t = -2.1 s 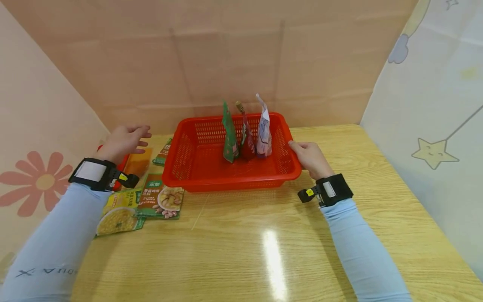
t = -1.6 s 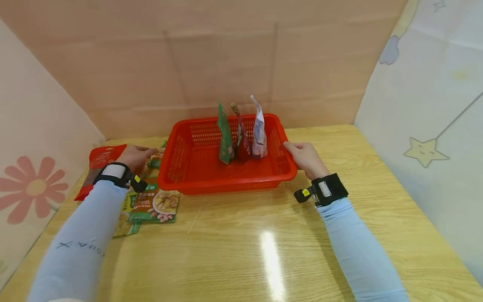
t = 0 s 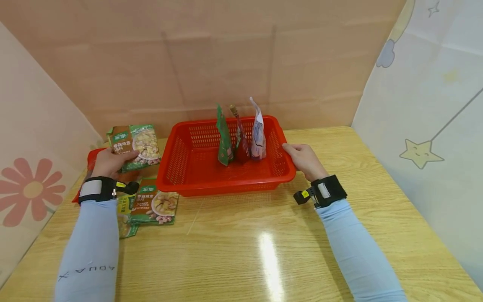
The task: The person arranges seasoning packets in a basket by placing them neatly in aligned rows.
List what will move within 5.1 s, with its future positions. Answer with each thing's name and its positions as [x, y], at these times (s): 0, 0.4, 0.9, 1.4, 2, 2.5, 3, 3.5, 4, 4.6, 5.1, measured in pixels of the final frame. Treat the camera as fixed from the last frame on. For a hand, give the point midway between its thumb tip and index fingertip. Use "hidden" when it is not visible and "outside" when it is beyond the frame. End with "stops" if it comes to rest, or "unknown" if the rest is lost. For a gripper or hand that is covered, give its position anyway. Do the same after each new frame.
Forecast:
green and brown mushroom soup packet: [136, 147] [121, 132] [148, 120] [192, 127] [230, 141] [230, 140] [231, 140] [238, 137] [241, 134] [224, 151] [215, 152]
left hand: [130, 150] [120, 131] [151, 121] [194, 130] [229, 144] [229, 144] [232, 144] [222, 135] [219, 137] [222, 139] [216, 143]
right hand: [286, 147] [286, 147] [286, 148] [298, 140] [285, 132] [253, 154] [241, 161] [248, 153] [257, 142] [242, 156] [230, 166]

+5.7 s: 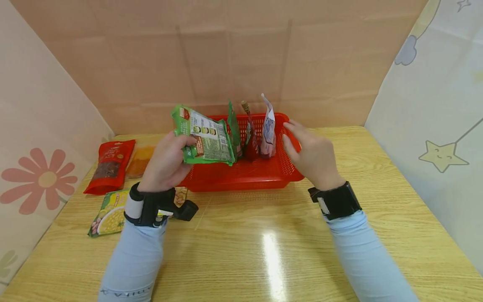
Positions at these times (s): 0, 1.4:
left hand: [199, 128] [210, 124]
right hand: [288, 131] [300, 144]

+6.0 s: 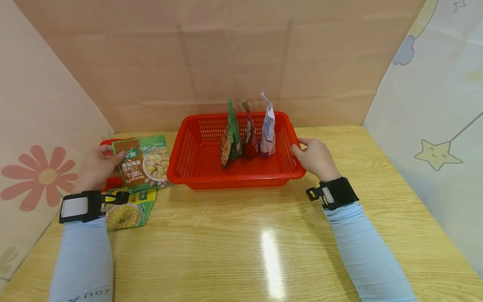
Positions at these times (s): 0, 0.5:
green and brown mushroom soup packet: [142, 162] [133, 131]
left hand: [125, 151] [105, 121]

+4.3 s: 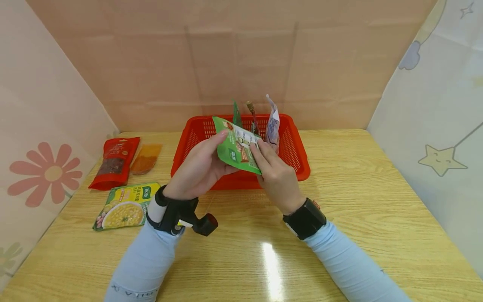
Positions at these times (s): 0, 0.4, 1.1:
green and brown mushroom soup packet: [239, 147] [234, 152] [215, 141]
left hand: [235, 131] [234, 138] [209, 129]

